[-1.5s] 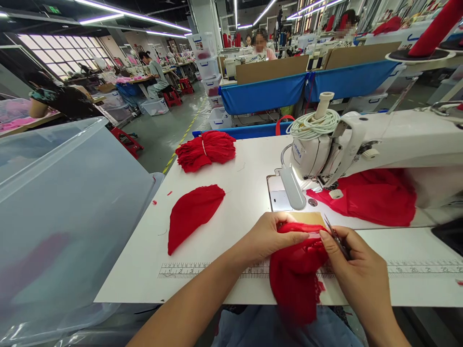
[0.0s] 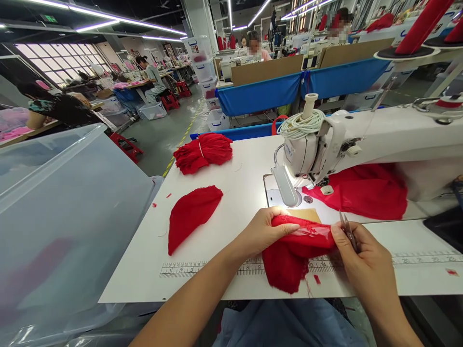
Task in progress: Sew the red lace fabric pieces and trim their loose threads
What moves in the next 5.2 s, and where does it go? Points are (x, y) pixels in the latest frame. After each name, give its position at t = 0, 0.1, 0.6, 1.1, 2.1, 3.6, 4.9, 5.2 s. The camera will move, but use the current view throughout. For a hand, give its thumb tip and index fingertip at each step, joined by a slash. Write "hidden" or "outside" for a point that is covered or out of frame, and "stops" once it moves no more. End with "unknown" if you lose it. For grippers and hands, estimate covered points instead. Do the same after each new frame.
black thread snips: (349, 233) (347, 234) (342, 235) (326, 237) (322, 238) (321, 234) (319, 235) (314, 233)
left hand: (304, 225)/(294, 228) (305, 225)/(298, 229) (304, 224)/(300, 224) (301, 219)/(298, 231) (302, 222)/(300, 224) (308, 229)/(303, 233) (301, 221)/(303, 223) (301, 221)/(299, 226)
right hand: (331, 225)/(330, 232) (330, 225)/(329, 232) (331, 229)/(332, 227) (314, 229)/(311, 236) (320, 241)/(324, 226) (318, 233)/(314, 225) (313, 235)/(314, 228) (313, 233)/(307, 230)

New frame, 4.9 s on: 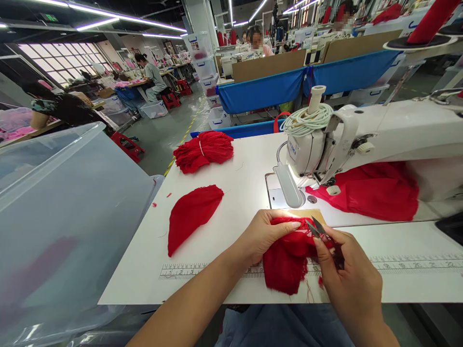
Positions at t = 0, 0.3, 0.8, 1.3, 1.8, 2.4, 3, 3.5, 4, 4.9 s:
red lace fabric piece: (289, 253) (286, 252) (287, 256) (288, 254) (287, 254) (286, 255) (286, 259) (286, 257) (286, 257) (287, 262)
black thread snips: (325, 238) (319, 236) (320, 238) (332, 235) (323, 242) (319, 242) (315, 239) (319, 240) (316, 239) (332, 234)
left hand: (307, 224)/(308, 226) (306, 223)/(303, 228) (309, 228)/(303, 234) (305, 223)/(304, 228) (305, 224)/(304, 227) (306, 223)/(306, 227) (307, 226)/(305, 236) (305, 224)/(305, 229) (304, 226)/(306, 230) (306, 233)/(302, 242)
right hand: (319, 238)/(320, 230) (319, 236)/(312, 232) (317, 241)/(313, 230) (327, 240)/(329, 228) (322, 245)/(314, 235) (320, 248)/(312, 235) (316, 244)/(308, 230) (320, 246)/(313, 234) (318, 244)/(310, 233) (315, 230)/(316, 234)

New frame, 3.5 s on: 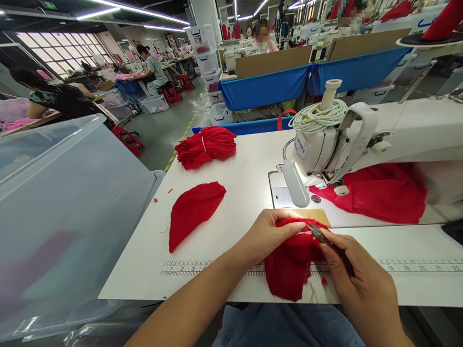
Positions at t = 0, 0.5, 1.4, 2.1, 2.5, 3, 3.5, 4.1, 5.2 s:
red lace fabric piece: (291, 257) (290, 257) (292, 262) (293, 268) (286, 268) (285, 267) (287, 258) stops
black thread snips: (325, 241) (322, 240) (339, 235) (337, 237) (351, 237) (347, 298) (336, 235) (335, 232) (322, 241)
left hand: (311, 225)/(311, 229) (310, 226)/(311, 230) (312, 234)/(308, 243) (322, 243)/(313, 244) (321, 245)/(317, 249) (317, 237)/(309, 239) (309, 221)/(300, 226) (315, 231)/(303, 227) (312, 228)/(300, 230)
right hand: (326, 246)/(319, 234) (325, 245)/(316, 233) (321, 230)/(322, 234) (325, 225)/(326, 235) (329, 222)/(322, 234) (310, 286)/(311, 309) (314, 230)/(313, 236) (314, 226)/(312, 235) (312, 229)/(305, 227)

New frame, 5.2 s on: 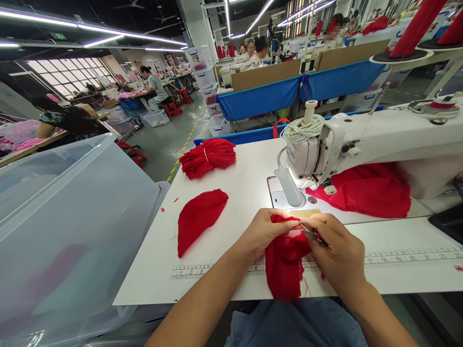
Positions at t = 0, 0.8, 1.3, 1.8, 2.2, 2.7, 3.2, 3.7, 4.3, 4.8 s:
black thread snips: (315, 235) (315, 228) (311, 228) (324, 227) (336, 222) (326, 221) (324, 227) (318, 226) (306, 225) (327, 227)
left hand: (305, 224)/(296, 227) (303, 220)/(298, 222) (303, 221)/(298, 224) (303, 221)/(297, 223) (305, 221)/(294, 227) (311, 225)/(295, 230) (317, 236)/(294, 242) (306, 227)/(300, 228) (310, 230)/(301, 232) (305, 224)/(296, 219)
right hand: (306, 225)/(300, 225) (312, 233)/(310, 217) (312, 226)/(299, 230) (309, 226)/(311, 223) (317, 216)/(317, 221) (312, 217)/(312, 225) (315, 221)/(316, 226) (313, 233)/(305, 219) (308, 230)/(298, 224) (305, 227)/(301, 227)

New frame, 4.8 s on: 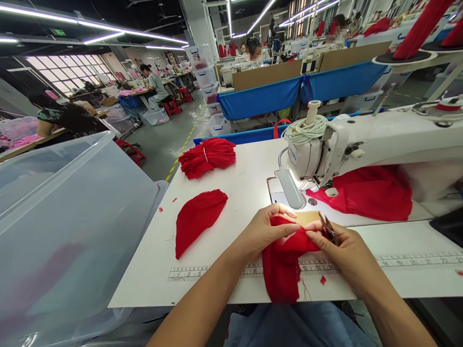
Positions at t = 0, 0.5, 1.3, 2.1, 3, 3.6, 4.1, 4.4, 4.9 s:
red lace fabric piece: (284, 256) (293, 256) (293, 260) (291, 261) stops
black thread snips: (328, 230) (337, 234) (335, 231) (314, 231) (315, 229) (319, 227) (325, 235) (335, 227) (325, 234)
left hand: (306, 227)/(297, 222) (306, 222)/(299, 225) (305, 224)/(300, 226) (304, 224)/(301, 226) (303, 223)/(302, 224) (304, 225)/(302, 225) (311, 228)/(305, 233) stops
right hand: (306, 230)/(302, 230) (317, 230)/(322, 244) (319, 224)/(317, 218) (313, 234)/(310, 221) (314, 234)/(309, 221) (317, 231)/(310, 219) (308, 226)/(306, 227) (319, 218)/(320, 227) (307, 228)/(304, 228)

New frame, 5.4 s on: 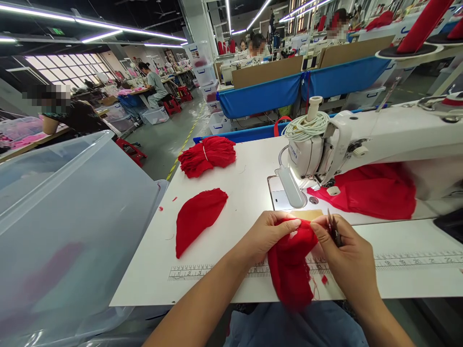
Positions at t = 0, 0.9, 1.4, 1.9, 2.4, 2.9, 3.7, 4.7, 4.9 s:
red lace fabric piece: (291, 263) (290, 262) (290, 263) (291, 265) (291, 265) (291, 266) (290, 267) (289, 256) (289, 254)
black thread snips: (333, 228) (322, 232) (312, 228) (308, 231) (312, 228) (307, 230) (305, 231) (338, 228) (340, 228)
left hand: (308, 222)/(304, 232) (309, 225)/(306, 227) (312, 229)/(308, 232) (297, 229)/(303, 236) (302, 229)/(305, 238) (299, 233)/(305, 242) (302, 233)/(305, 245) (300, 214)/(291, 230) (292, 209)/(278, 228)
right hand: (313, 222)/(314, 229) (318, 239)/(314, 222) (311, 234)/(309, 221) (307, 238)/(306, 224) (313, 234)/(308, 228) (307, 238)/(305, 229) (310, 236)/(308, 234) (318, 232)/(321, 231) (319, 227)/(321, 234)

